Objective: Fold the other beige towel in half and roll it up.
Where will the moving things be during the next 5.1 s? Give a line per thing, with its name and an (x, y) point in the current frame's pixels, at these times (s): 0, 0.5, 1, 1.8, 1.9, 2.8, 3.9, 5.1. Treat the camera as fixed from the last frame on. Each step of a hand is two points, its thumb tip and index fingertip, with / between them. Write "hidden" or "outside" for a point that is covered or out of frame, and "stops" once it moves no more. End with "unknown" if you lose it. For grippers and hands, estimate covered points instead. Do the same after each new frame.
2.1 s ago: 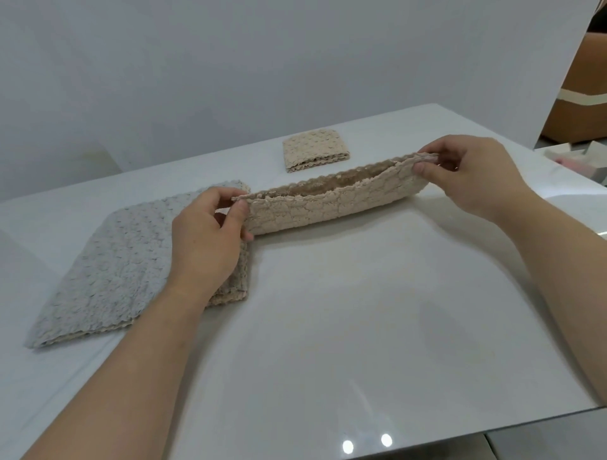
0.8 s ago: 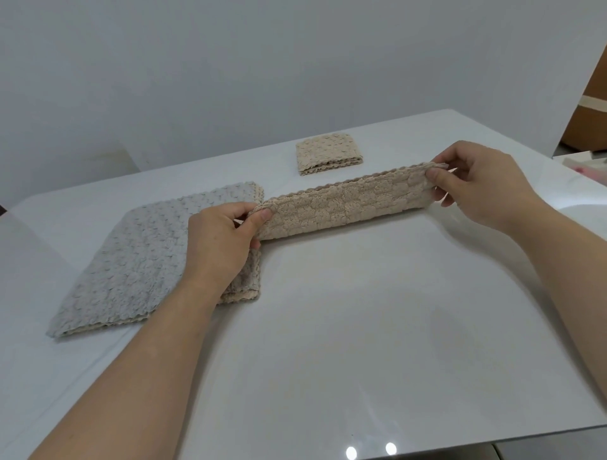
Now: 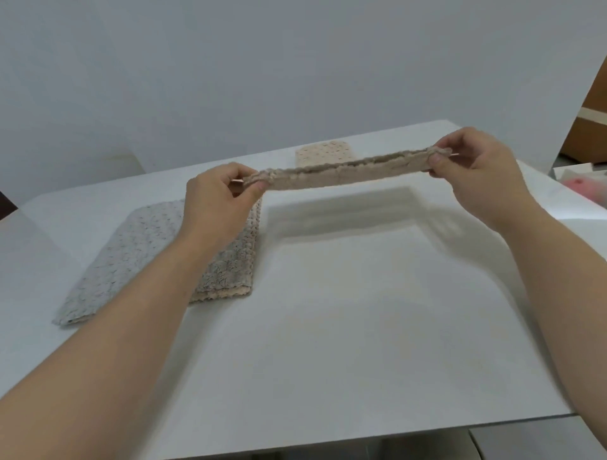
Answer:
beige textured towel: (348, 174) (345, 216) (348, 227) (348, 226) (348, 227) (347, 234) (347, 234) (338, 189)
left hand: (266, 181)/(264, 179) (269, 249)/(270, 251) (268, 263)/(268, 267) (338, 217)/(334, 198) (340, 220)/(335, 202) (296, 212)/(287, 228) (294, 202)/(284, 197) (272, 179)/(288, 172)
right hand: (434, 152)/(434, 150) (427, 207)/(426, 217) (432, 213)/(439, 223) (349, 215)/(338, 192) (352, 218)/(339, 200) (390, 198)/(402, 188) (388, 194)/(393, 187) (388, 157)/(398, 141)

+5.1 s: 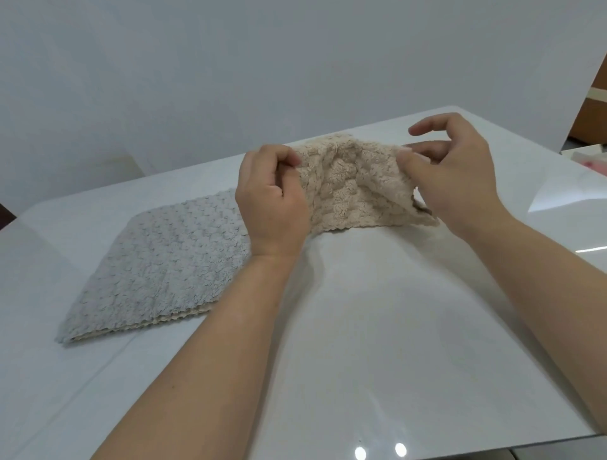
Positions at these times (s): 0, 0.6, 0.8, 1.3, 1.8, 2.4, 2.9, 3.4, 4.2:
beige textured towel: (353, 185) (360, 198) (362, 208) (365, 222) (338, 211) (351, 210) (346, 206) (365, 199) (343, 210)
left hand: (281, 177)/(298, 168) (311, 173)/(331, 164) (317, 176)/(335, 166) (349, 174)/(345, 175) (304, 153)/(308, 154) (304, 157)/(303, 140) (298, 156)/(299, 140) (330, 164)/(336, 178) (301, 195)/(308, 207)
right hand: (406, 148)/(416, 129) (395, 183)/(381, 150) (372, 181)/(373, 155) (363, 182)/(373, 155) (368, 184)/(377, 183) (383, 170)/(406, 133) (385, 160)/(381, 169) (400, 142)/(405, 147) (371, 169)/(371, 177)

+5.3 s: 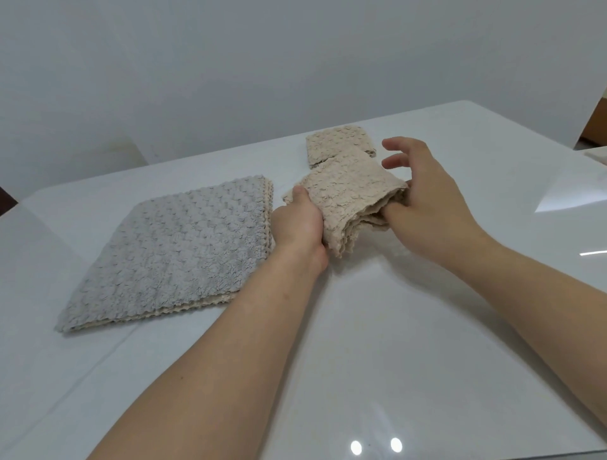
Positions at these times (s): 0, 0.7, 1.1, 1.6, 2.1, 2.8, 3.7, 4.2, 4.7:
beige textured towel: (349, 192) (350, 191) (357, 195) (355, 194) (356, 192) (373, 209) (380, 221) (380, 226) (376, 241)
left hand: (305, 189)/(316, 198) (296, 183)/(305, 198) (304, 175)/(309, 194) (302, 178)/(303, 195) (302, 171)/(308, 190) (322, 158)/(324, 182) (353, 186)/(351, 172) (347, 203)/(345, 191) (343, 226)/(344, 220)
right hand: (384, 198)/(384, 139) (406, 187)/(399, 153) (398, 193)/(407, 154) (388, 189)/(390, 168) (408, 196)/(387, 161) (397, 163)/(384, 195) (406, 183)/(389, 174) (405, 196)/(395, 181) (408, 213)/(395, 200)

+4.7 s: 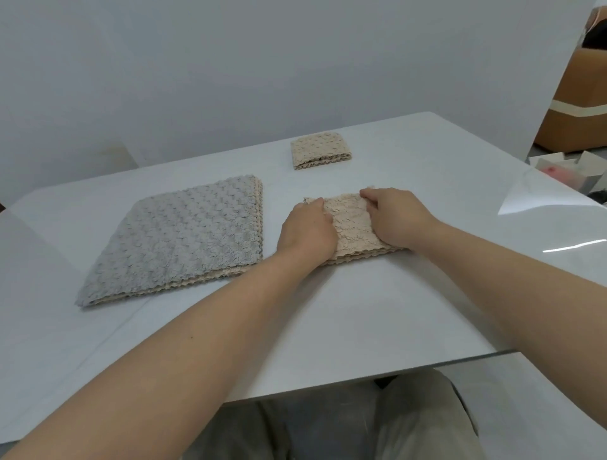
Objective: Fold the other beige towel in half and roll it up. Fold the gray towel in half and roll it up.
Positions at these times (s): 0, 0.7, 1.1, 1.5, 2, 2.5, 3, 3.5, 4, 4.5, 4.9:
gray textured towel: (180, 235) (180, 235) (180, 235) (180, 235) (180, 235) (189, 234) (194, 235) (188, 235) (186, 235) (185, 236) (186, 243)
left hand: (323, 213)/(324, 210) (315, 234)/(313, 220) (330, 223)/(313, 203) (329, 221)/(309, 198) (219, 214)/(219, 203) (99, 233)/(111, 236) (113, 235)/(117, 237) (104, 218)/(110, 221) (116, 224)/(108, 199) (109, 232)/(107, 203) (118, 214)/(115, 214)
right hand: (376, 203)/(366, 193) (373, 217)/(365, 210) (368, 210)/(362, 197) (369, 209)/(366, 197) (292, 193)/(294, 184) (245, 202)/(257, 211) (245, 208)/(254, 220) (241, 204)/(246, 210) (230, 197)/(227, 187) (241, 206)/(217, 194) (220, 197)/(230, 188)

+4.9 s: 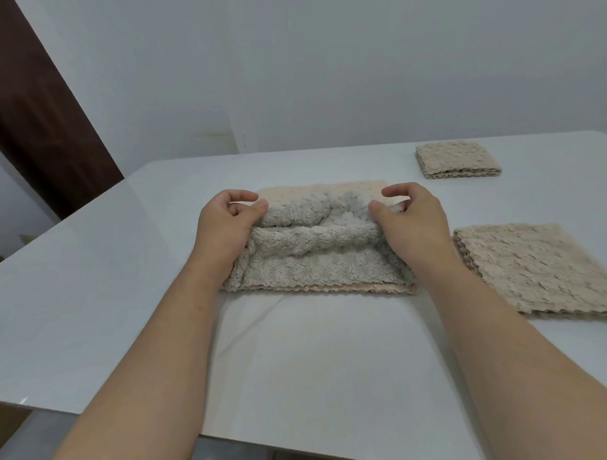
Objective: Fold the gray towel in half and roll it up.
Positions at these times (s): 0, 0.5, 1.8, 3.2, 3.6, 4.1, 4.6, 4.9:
gray textured towel: (319, 241) (319, 239) (339, 205) (345, 296) (345, 288) (348, 311) (347, 321) (351, 317)
left hand: (263, 199)/(257, 198) (249, 216)/(256, 185) (275, 190)/(271, 161) (247, 262)/(258, 249) (241, 253)/(247, 237) (243, 366)/(241, 361) (274, 418)/(259, 399) (276, 405)/(265, 386)
right hand: (375, 198)/(384, 189) (399, 214)/(382, 185) (453, 188)/(430, 173) (469, 247)/(422, 220) (432, 222)/(439, 221) (490, 334)/(477, 335) (475, 370)/(459, 348) (460, 347)/(454, 314)

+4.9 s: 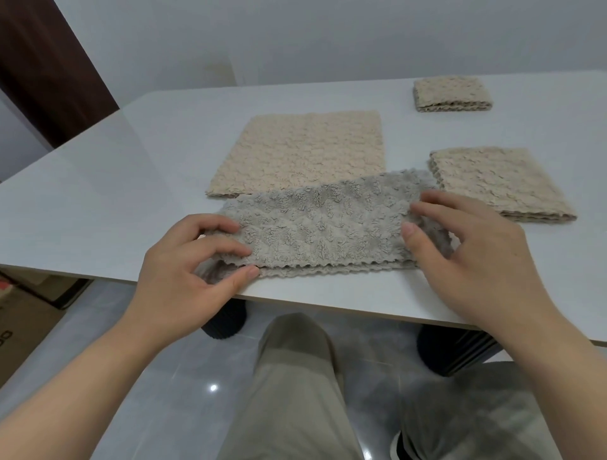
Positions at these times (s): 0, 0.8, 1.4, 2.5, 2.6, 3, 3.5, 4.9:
gray textured towel: (328, 225) (323, 226) (322, 228) (332, 229) (332, 229) (337, 253) (333, 259) (327, 255)
left hand: (254, 269)/(246, 255) (230, 246)/(233, 239) (227, 258)/(248, 256) (321, 269)/(318, 262) (319, 264)/(310, 266) (312, 289)/(309, 288) (329, 218)/(331, 197) (278, 224)/(259, 202)
right hand: (405, 227)/(408, 209) (409, 240)/(405, 222) (410, 240)/(401, 229) (379, 269)/(381, 268) (389, 272)/(381, 271) (393, 299)/(389, 299) (346, 228)/(344, 213) (384, 229)/(417, 224)

